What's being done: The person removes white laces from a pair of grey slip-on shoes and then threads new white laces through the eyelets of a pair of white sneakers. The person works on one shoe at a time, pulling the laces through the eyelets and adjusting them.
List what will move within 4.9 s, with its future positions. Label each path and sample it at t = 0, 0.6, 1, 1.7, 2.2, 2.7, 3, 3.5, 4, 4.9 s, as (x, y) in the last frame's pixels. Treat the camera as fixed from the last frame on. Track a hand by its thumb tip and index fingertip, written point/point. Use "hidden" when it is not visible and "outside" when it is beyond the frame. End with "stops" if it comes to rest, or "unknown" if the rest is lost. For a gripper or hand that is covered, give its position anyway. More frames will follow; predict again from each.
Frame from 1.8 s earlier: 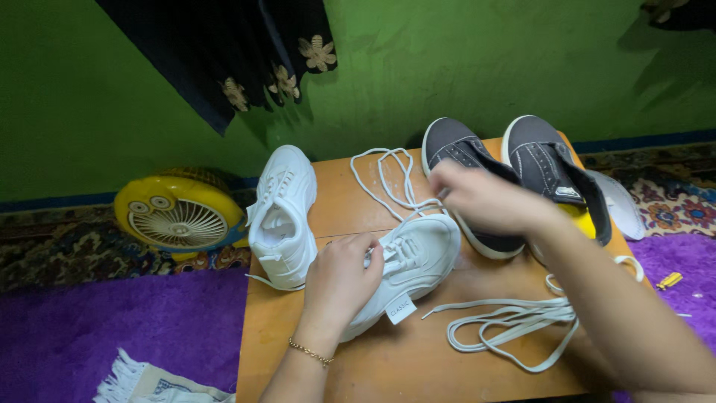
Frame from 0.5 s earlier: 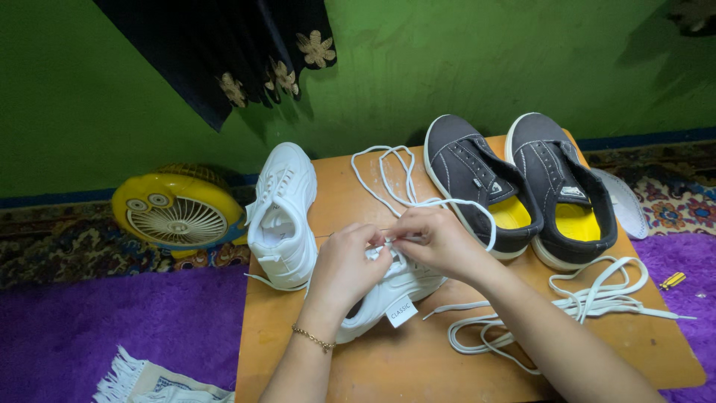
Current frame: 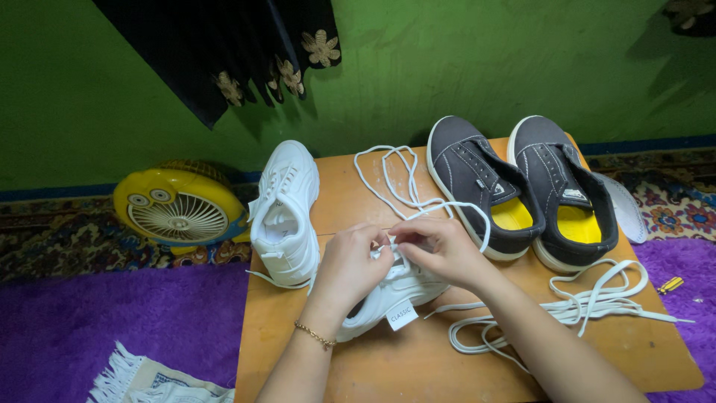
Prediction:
white shoelace: (395, 244) (353, 227) (295, 213) (384, 247) (384, 247) (378, 247) (382, 244) (400, 226) (405, 232) (433, 228)
left hand: (388, 247)/(384, 245) (306, 196)/(315, 197) (119, 172)/(132, 167) (371, 226)/(363, 233) (366, 232)/(353, 238) (362, 236)/(345, 236) (372, 219)/(363, 217) (406, 204)/(417, 201) (409, 158)/(418, 149) (418, 237)/(417, 226)
right hand: (403, 249)/(394, 235) (421, 230)/(415, 217) (416, 230)/(409, 218) (414, 232)/(408, 223) (415, 232)/(408, 223) (393, 277)/(392, 265) (407, 262)/(401, 260) (437, 241)/(425, 231) (419, 278)/(408, 279) (420, 223)/(428, 218)

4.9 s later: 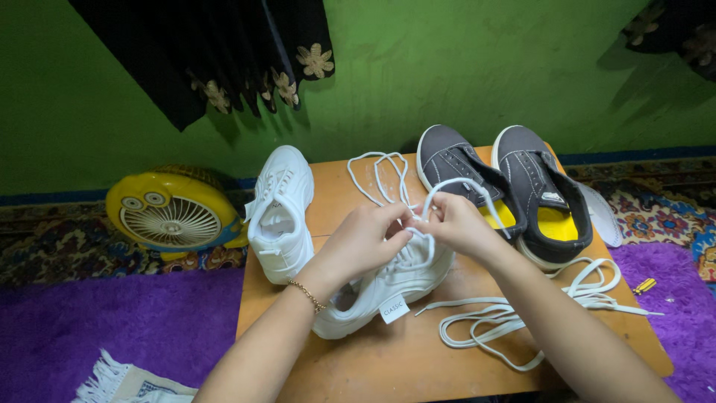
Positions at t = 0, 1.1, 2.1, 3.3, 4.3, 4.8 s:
white sneaker with CLASSIC tag: (384, 285) (384, 285) (384, 285) (384, 282) (394, 270) (395, 267)
white shoelace: (423, 227) (415, 240) (386, 247) (446, 258) (397, 253) (397, 254)
left hand: (410, 234)/(408, 224) (405, 246)/(411, 207) (295, 126)/(299, 118) (379, 243)/(381, 236) (389, 273)/(385, 265) (387, 277)/(385, 268)
right hand: (411, 223)/(419, 219) (408, 233)/(409, 227) (461, 314)/(455, 308) (557, 189)/(541, 186) (418, 277)/(416, 268) (411, 279)/(406, 267)

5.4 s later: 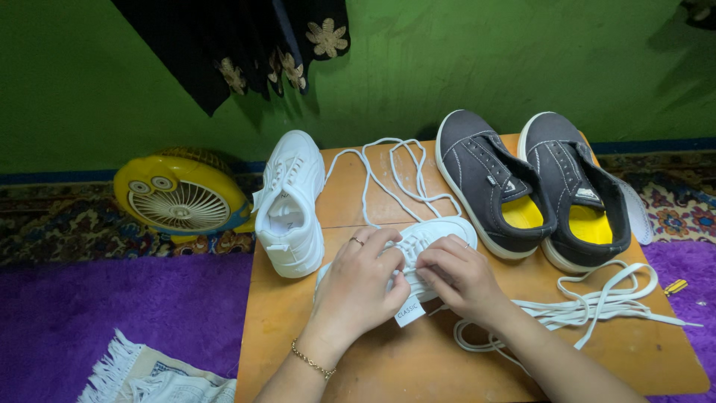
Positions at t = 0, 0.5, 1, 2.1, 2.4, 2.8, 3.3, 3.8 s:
white sneaker with CLASSIC tag: (409, 270) (405, 270) (403, 271) (424, 265) (424, 269) (400, 283) (392, 284) (392, 284)
white shoelace: (409, 253) (405, 254) (407, 254) (471, 264) (498, 258) (413, 252) (430, 270) (408, 254)
left hand: (399, 276)/(394, 269) (397, 276)/(392, 273) (396, 277)/(391, 271) (417, 285)/(418, 274) (414, 285)/(416, 272) (391, 263)/(395, 263) (383, 304)/(391, 305) (357, 234)/(363, 227)
right hand: (420, 272)/(422, 263) (412, 275)/(412, 265) (409, 281)/(410, 267) (588, 251)/(570, 246) outside/(701, 232) (460, 213)/(455, 211) (455, 218)/(457, 213) (376, 222)/(367, 207)

